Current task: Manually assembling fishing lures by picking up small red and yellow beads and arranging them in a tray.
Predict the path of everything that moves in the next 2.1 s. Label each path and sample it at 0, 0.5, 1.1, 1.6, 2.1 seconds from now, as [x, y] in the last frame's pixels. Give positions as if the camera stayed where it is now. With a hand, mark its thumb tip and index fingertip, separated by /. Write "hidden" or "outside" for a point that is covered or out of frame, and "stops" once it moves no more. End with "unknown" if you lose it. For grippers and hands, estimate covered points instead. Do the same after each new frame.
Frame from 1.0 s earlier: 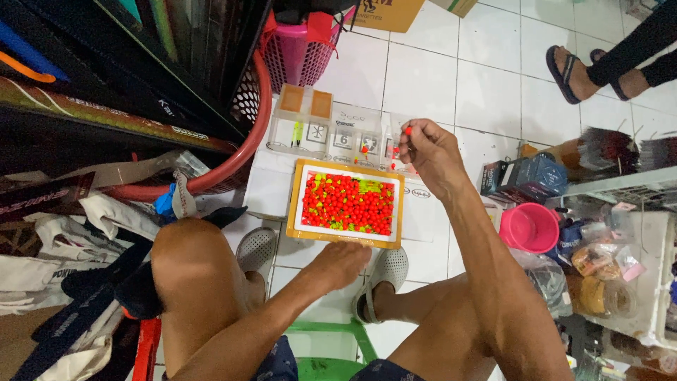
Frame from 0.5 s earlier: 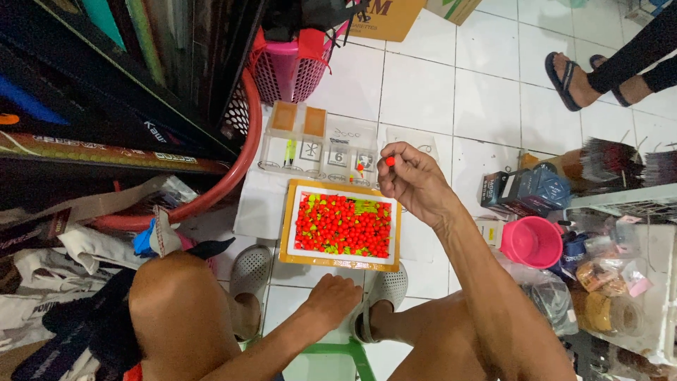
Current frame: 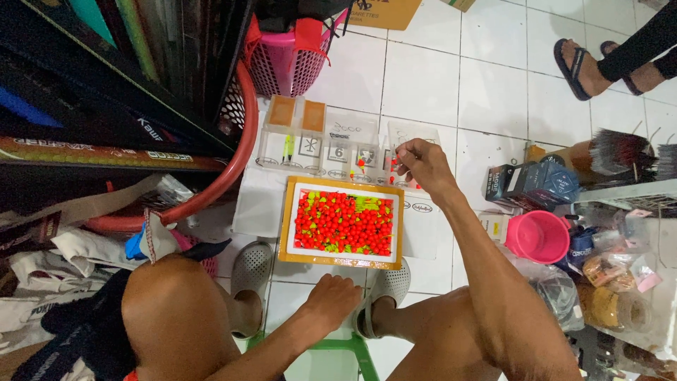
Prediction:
right hand: [400, 151]/[396, 156] [413, 159]/[406, 148] [388, 198]/[383, 202] [352, 207]/[348, 199] [357, 208]/[341, 205]

